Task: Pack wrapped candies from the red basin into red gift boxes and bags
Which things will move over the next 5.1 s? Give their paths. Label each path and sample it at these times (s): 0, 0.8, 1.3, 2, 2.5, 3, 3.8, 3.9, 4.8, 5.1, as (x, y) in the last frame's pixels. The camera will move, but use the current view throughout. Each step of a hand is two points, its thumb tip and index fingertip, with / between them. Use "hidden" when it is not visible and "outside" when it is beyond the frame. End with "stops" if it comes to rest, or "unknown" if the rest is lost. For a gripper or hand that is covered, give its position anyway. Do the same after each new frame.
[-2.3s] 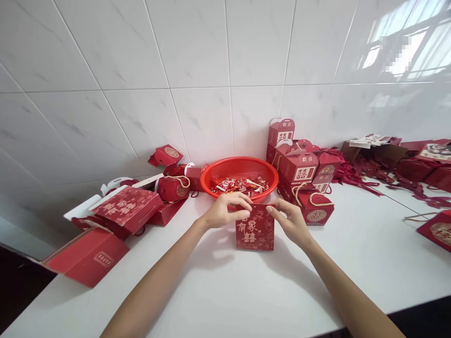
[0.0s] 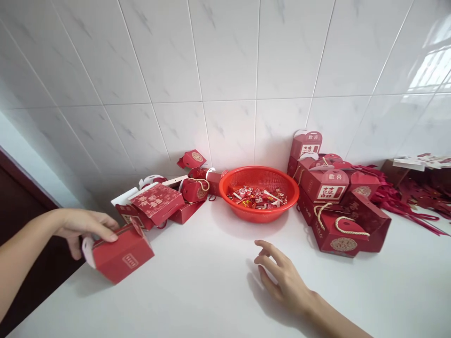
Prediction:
red double-happiness gift box: hidden (271, 256) (269, 255) (262, 254) (263, 248) stops
right hand: (265, 265)/(255, 266) (282, 248)/(270, 229) (284, 253)/(290, 254) (278, 259)/(272, 223) (291, 235)/(288, 216) (298, 226)/(292, 221) (299, 214)/(292, 214) (292, 204)/(288, 204) (270, 187)/(278, 190) (267, 182)/(277, 190)

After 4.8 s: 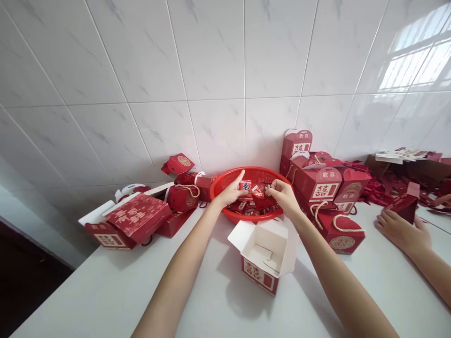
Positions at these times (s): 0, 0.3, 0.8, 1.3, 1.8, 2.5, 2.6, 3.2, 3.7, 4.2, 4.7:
handful of wrapped candies: (254, 192) (257, 193) (258, 193) (255, 192) (260, 193) (264, 191) stops
left hand: (250, 192)/(243, 169) (246, 193)/(244, 170) (254, 196)/(250, 178) (255, 193)/(256, 182) (258, 195)/(260, 191) (244, 216)/(246, 208) (244, 219)/(247, 204) (253, 205)/(254, 203) (251, 187)/(252, 190) (255, 197)/(253, 196) (260, 199)/(253, 198)
right hand: (266, 190)/(274, 192) (263, 185)/(273, 193) (260, 189)/(265, 194) (261, 200)/(259, 194) (256, 198)/(259, 193) (263, 190)/(268, 188) (261, 190)/(269, 189) (264, 187)/(269, 186) stops

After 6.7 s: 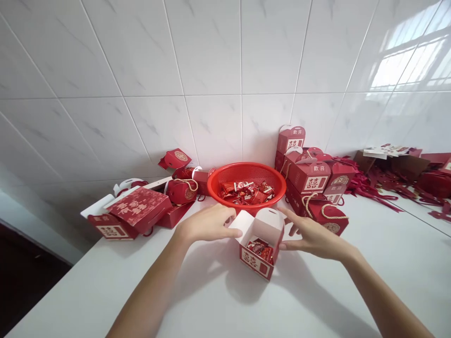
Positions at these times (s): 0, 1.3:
left hand: (240, 233)/(231, 229) (273, 243)/(255, 237)
right hand: (278, 244)/(270, 209) (264, 251)/(266, 223)

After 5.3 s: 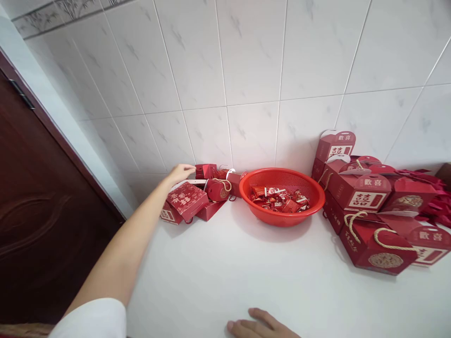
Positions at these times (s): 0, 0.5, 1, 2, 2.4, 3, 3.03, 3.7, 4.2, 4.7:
small red gift box with red cord: (205, 171) (209, 169) (228, 153) (295, 259) (299, 262) (297, 258) (297, 258) (294, 256) (291, 251) (291, 251)
left hand: (196, 171)/(195, 173) (211, 170)/(212, 169) (212, 141)/(217, 134) (286, 255)/(274, 258) (285, 267)/(277, 257) (286, 273)/(290, 242) (287, 274)/(291, 242) (282, 268)/(280, 230) (270, 203)/(270, 203) (277, 205)/(278, 207)

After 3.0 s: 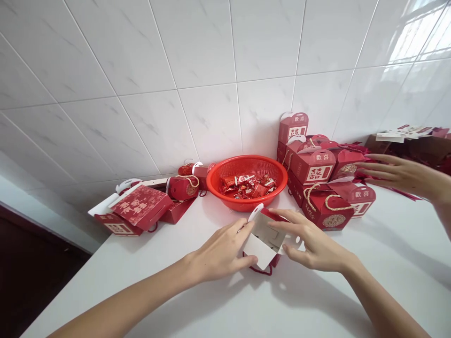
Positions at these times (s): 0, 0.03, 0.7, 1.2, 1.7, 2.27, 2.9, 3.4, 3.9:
left hand: (256, 258)/(258, 227) (256, 259)/(259, 227) (252, 254)/(249, 218) (238, 193)/(239, 193) (247, 194)/(248, 195) (248, 204)/(246, 207) (245, 204)/(251, 202) (242, 203)/(244, 205) (246, 184)/(245, 189)
right hand: (280, 246)/(264, 226) (280, 247)/(265, 222) (273, 232)/(267, 206) (283, 209)/(282, 201) (286, 209)/(284, 205) (283, 210)/(282, 207) (286, 204)/(284, 204) (262, 190)/(250, 186) (255, 179)/(258, 171)

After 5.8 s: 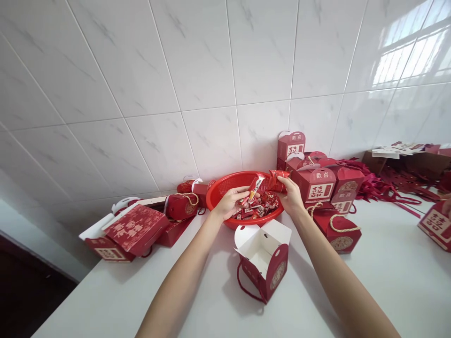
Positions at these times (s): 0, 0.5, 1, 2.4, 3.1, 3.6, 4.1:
small red gift box with red cord: (263, 263) (263, 263) (264, 267) (265, 270) (266, 272) (398, 200) (355, 212)
red candy packet: (278, 181) (276, 177) (258, 226) hidden hidden hidden hidden
small bunch of wrapped candies: (255, 188) (253, 224) (257, 266) hidden hidden hidden hidden
left hand: (253, 194)/(257, 191) (261, 230)/(266, 225) (245, 253)/(245, 241) (250, 256)/(253, 247) (264, 271)/(259, 264) (243, 238)/(250, 217) (241, 243)/(248, 224)
right hand: (277, 177)/(278, 177) (275, 172)/(275, 173) (255, 228)/(264, 227) (273, 262)/(265, 244) (258, 279)/(258, 244) (386, 205)/(422, 181) (337, 204)/(348, 201)

